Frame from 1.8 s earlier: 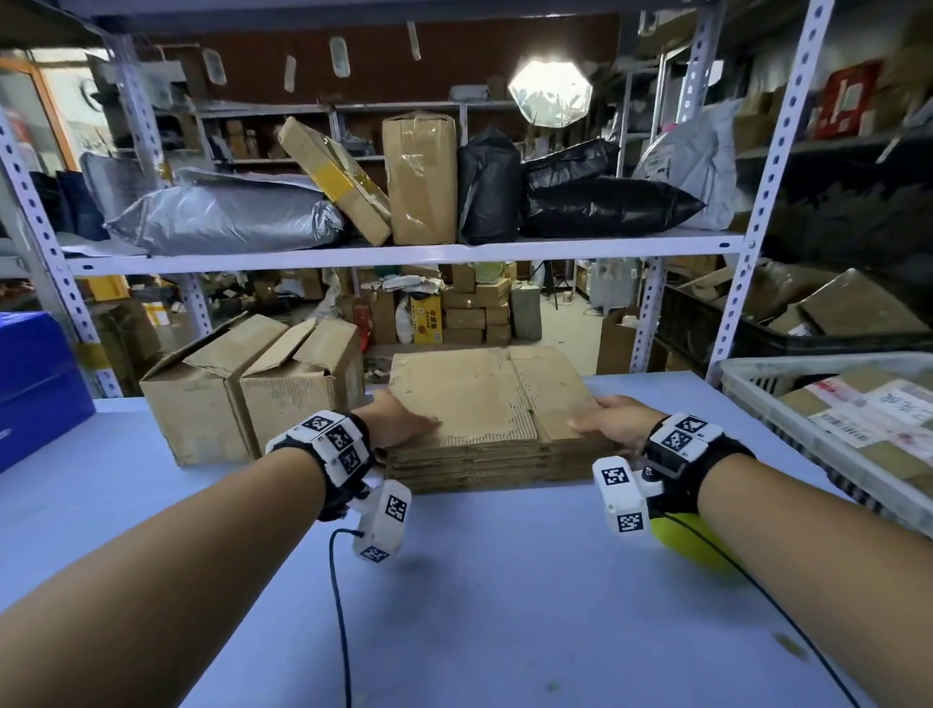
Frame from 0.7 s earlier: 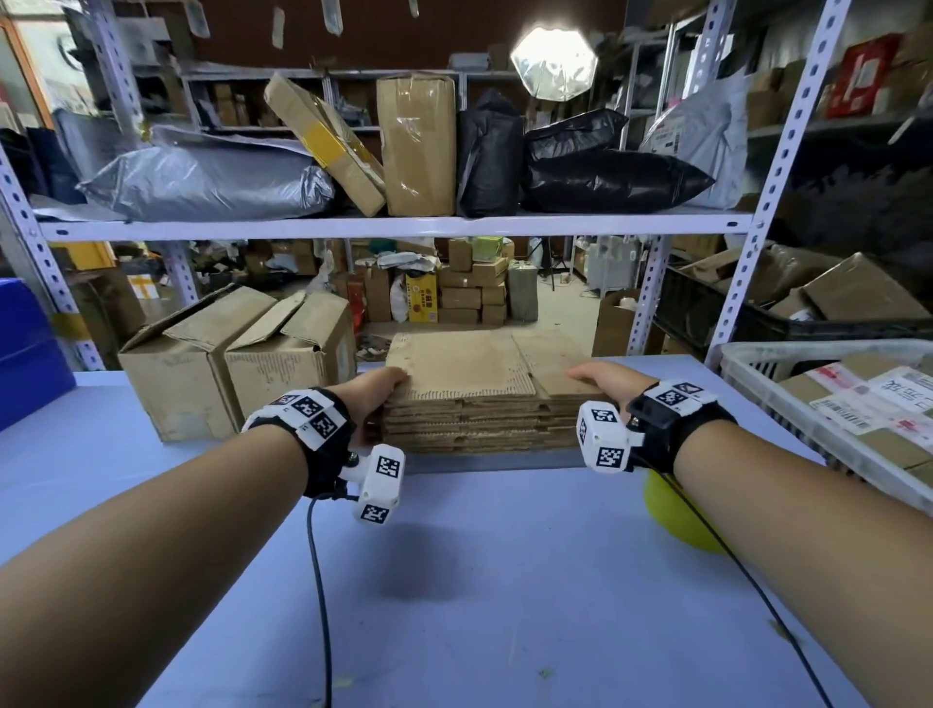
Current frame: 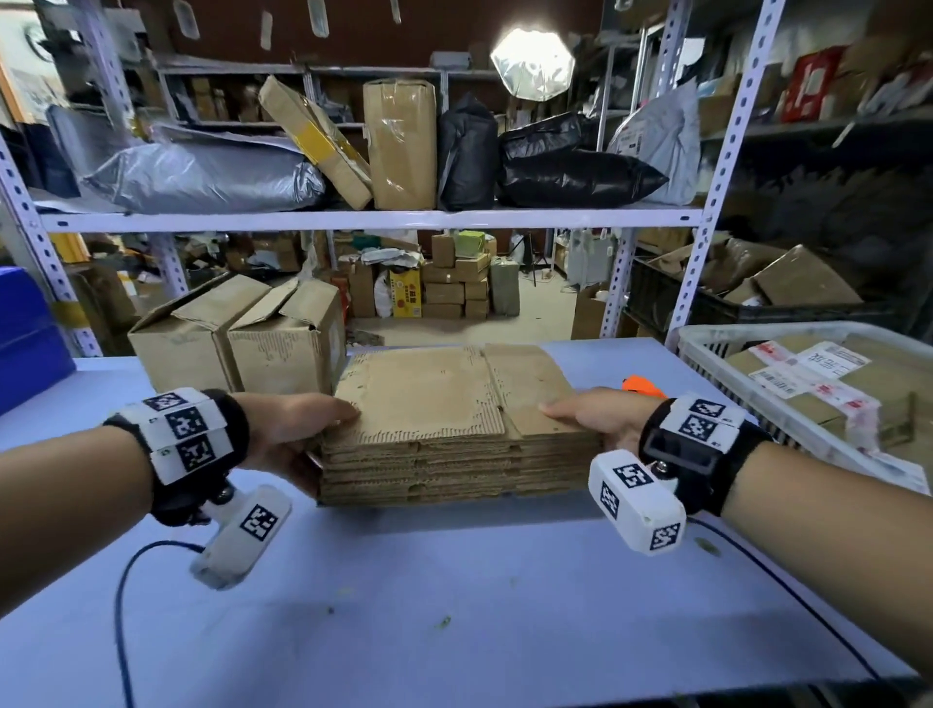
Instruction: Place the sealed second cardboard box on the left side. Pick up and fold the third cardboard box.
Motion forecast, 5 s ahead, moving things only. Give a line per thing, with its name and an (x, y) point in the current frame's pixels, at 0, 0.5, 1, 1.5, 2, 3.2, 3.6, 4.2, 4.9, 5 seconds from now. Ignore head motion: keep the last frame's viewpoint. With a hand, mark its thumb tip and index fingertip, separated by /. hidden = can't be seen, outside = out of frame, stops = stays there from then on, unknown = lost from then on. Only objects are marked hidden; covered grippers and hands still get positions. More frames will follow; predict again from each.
stack of flattened cardboard boxes: (455, 458) (440, 494) (440, 571) stops
brown cardboard box: (452, 394) (449, 412) (444, 445) (442, 456) (444, 342) (449, 333) (437, 344) (436, 370) stops
left hand: (352, 417)/(354, 456) (401, 406)/(351, 421) (375, 458)/(336, 469) (372, 469)/(334, 474) (360, 297)/(358, 340) (391, 325)/(382, 236) (337, 227)/(380, 266) (364, 258)/(370, 270) (472, 312)/(469, 259) (471, 311)/(468, 257)
right hand: (539, 411)/(551, 429) (521, 405)/(545, 414) (535, 451)/(545, 460) (529, 449)/(558, 457) (537, 307)/(523, 316) (513, 303)/(535, 221) (520, 248)/(504, 237) (519, 256)/(490, 236) (520, 257)/(484, 257) (535, 242)/(496, 246)

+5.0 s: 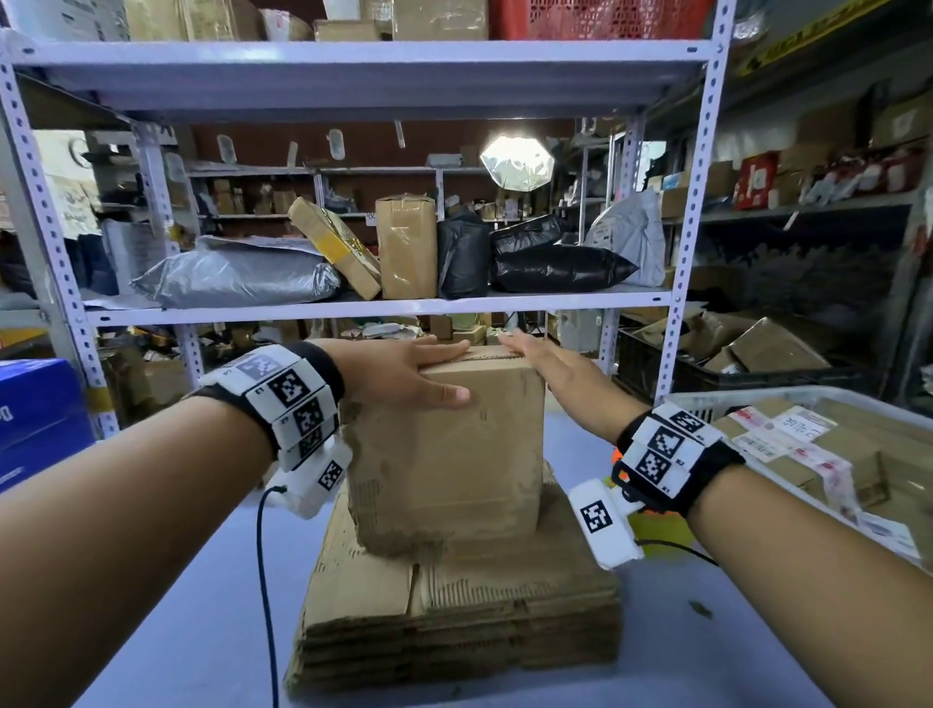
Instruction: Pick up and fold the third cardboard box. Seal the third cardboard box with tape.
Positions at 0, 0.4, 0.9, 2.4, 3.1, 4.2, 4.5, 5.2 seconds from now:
orange tape dispenser with yellowish tape roll: (656, 523) (640, 504) (591, 348) (469, 282) (468, 254) (457, 304) (458, 303) (453, 311)
left hand: (473, 395)/(468, 347) (472, 396)/(467, 345) (475, 397)/(470, 343) (407, 273)/(413, 284) (398, 247)/(399, 257) (349, 395)/(337, 413) (361, 433)/(350, 434) (434, 294)/(395, 274)
right hand: (523, 336)/(492, 337) (641, 498)/(667, 500) (608, 379)/(598, 370) (508, 280)/(483, 263) (513, 261)/(477, 233) (493, 286)/(460, 271) (498, 288)/(462, 273) (487, 289)/(448, 281)

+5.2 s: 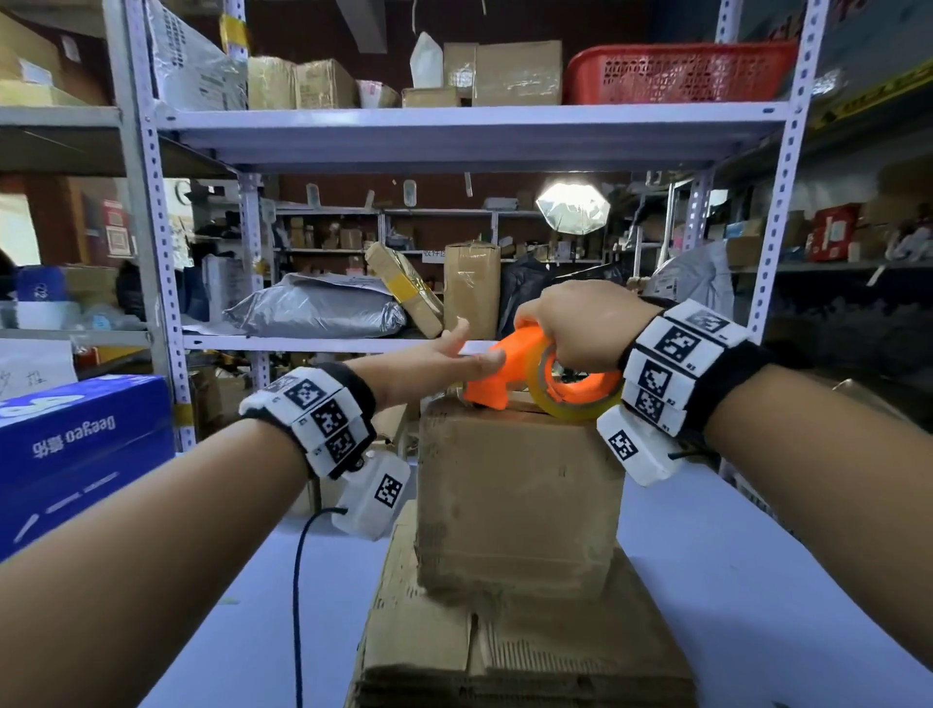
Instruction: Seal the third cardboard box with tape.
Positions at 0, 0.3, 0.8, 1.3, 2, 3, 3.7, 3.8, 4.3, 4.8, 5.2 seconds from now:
orange tape dispenser with yellowish tape roll: (551, 374) (558, 366) (569, 378) (645, 375) (707, 437) (709, 514) (724, 550) (736, 571) (715, 535) (719, 580) (704, 578)
left hand: (512, 346)/(468, 321) (509, 439)/(471, 344) (509, 465)/(502, 387) (504, 475)/(496, 383) (503, 478)/(494, 387) (604, 484)/(607, 379) (600, 486)/(603, 400) (599, 486)/(604, 400) (599, 482)/(604, 398) (593, 480)/(600, 397) (594, 480)/(597, 394)
right hand: (558, 341)/(519, 330) (567, 341)/(530, 329) (583, 335)/(552, 347) (630, 335)/(574, 335) (701, 417)/(647, 386) (667, 519)/(639, 455) (704, 535)/(653, 473) (716, 555)/(661, 495) (682, 494)/(636, 494) (727, 573)/(719, 568) (661, 523)/(680, 525)

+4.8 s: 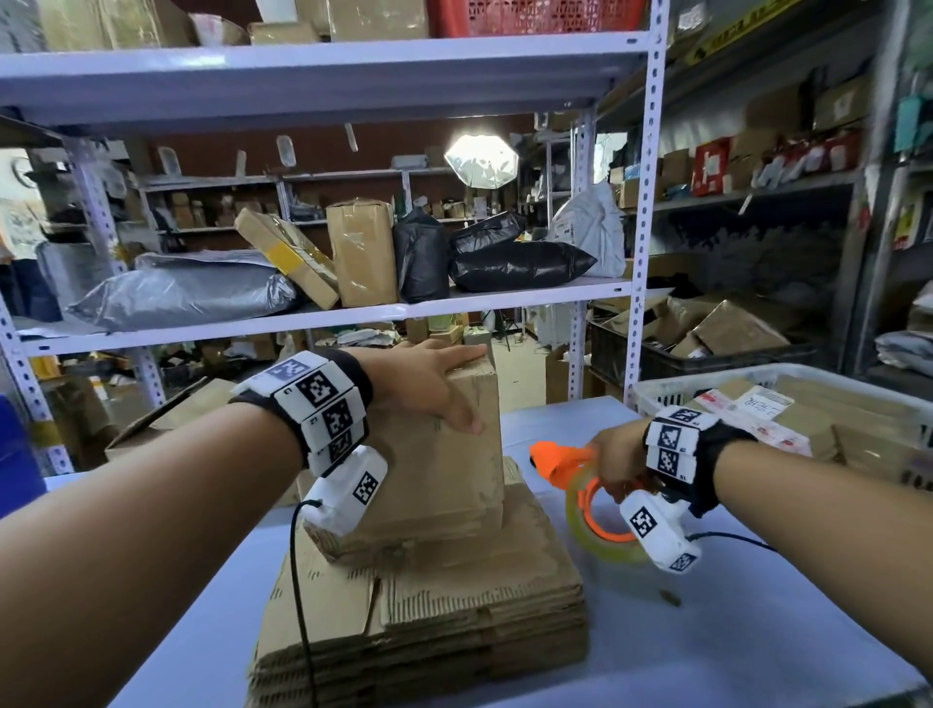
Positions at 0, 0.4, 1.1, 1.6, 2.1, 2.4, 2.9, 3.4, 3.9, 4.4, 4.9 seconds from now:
brown cardboard box: (414, 455) (414, 455) (419, 455) (396, 455) (400, 455) (395, 456) (399, 385) (409, 431) (412, 456) (412, 457) (413, 468)
orange tape dispenser with yellowish tape roll: (595, 499) (580, 501) (533, 479) stops
left hand: (480, 428)/(486, 345) (480, 427)/(483, 343) (490, 394)/(464, 346) (382, 361)/(388, 353) (282, 353)/(320, 355) (306, 362)/(337, 422) (275, 303)/(319, 340) (293, 377)/(315, 413) (319, 397)/(326, 387) (296, 376)/(349, 402) (328, 398)/(341, 398)
right hand: (618, 489)/(612, 486) (561, 456)/(580, 454) (470, 353)/(442, 362) (463, 355)/(450, 369) (491, 350)/(436, 378) (481, 344)/(460, 399) (511, 269)/(489, 310) (491, 365)/(483, 385) (480, 388)/(475, 369) (475, 398)/(460, 386) (470, 393)/(460, 384)

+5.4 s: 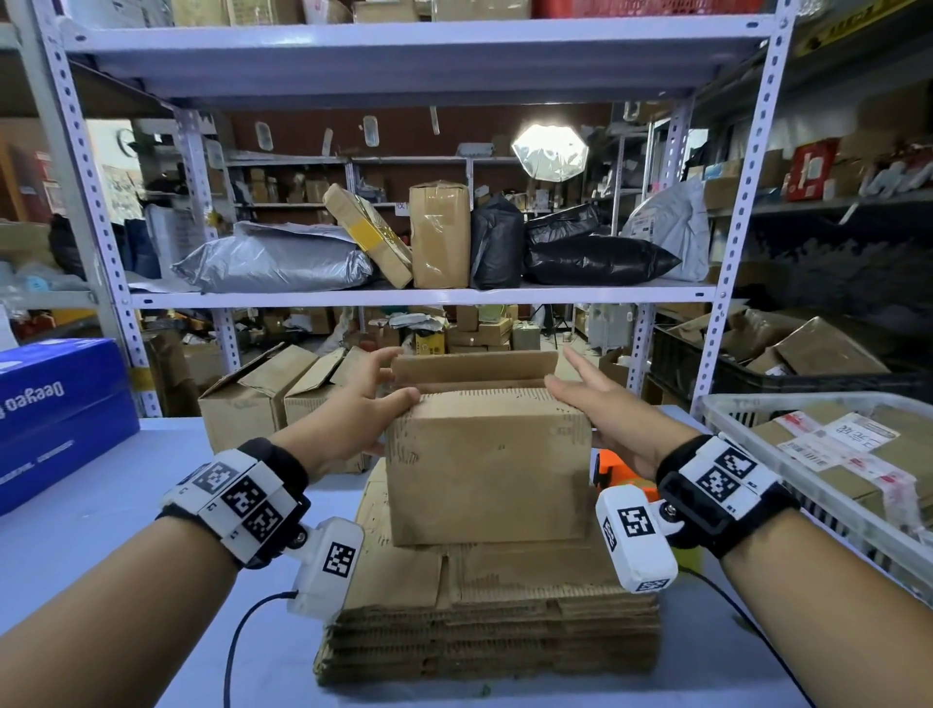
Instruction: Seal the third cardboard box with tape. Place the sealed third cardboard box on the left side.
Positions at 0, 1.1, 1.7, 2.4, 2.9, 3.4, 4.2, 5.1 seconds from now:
brown cardboard box: (488, 455) (480, 473) (494, 444) (450, 393) (431, 398) (385, 441) stops
brown cardboard box: (491, 569) (491, 569) (491, 569) (491, 569) (491, 569) (491, 569) (489, 531) (512, 395)
left hand: (416, 388)/(412, 351) (493, 453)/(471, 369) (435, 438)/(469, 367) (457, 390)/(419, 368) (454, 402)/(407, 368) (400, 523)/(397, 472) (406, 539)/(403, 512) (444, 345)/(445, 373)
right hand: (547, 368)/(555, 344) (460, 407)/(470, 371) (510, 422)/(517, 340) (546, 520)/(529, 466) (545, 520)/(529, 467) (567, 481)/(560, 451) (563, 512)/(563, 465) (558, 370)/(595, 326)

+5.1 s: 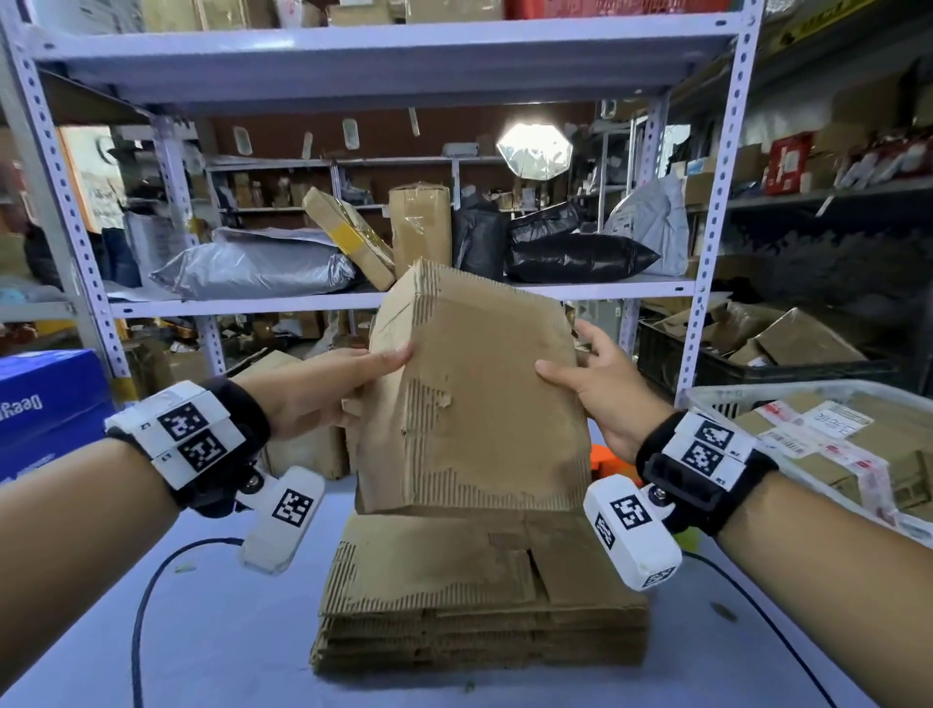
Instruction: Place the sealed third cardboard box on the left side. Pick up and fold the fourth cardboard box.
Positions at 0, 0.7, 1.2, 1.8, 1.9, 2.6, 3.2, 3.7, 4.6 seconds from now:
brown cardboard box: (474, 394) (483, 380) (475, 415) (475, 428) (474, 427) (479, 441) (478, 449) stops
left hand: (418, 347)/(423, 375) (420, 382)/(390, 278) (410, 441)/(417, 342) (436, 405)/(432, 371) (422, 369)/(432, 371) (412, 345)/(423, 340) (423, 350)/(415, 363) (512, 365)/(499, 332) (502, 401)/(487, 345)
right hand: (536, 368)/(572, 323) (540, 346)/(586, 292) (528, 391)/(568, 297) (529, 404)/(537, 341) (535, 383)/(537, 339) (550, 342)/(559, 304) (549, 349)/(526, 341) (560, 347)/(520, 341) (572, 348)/(558, 351)

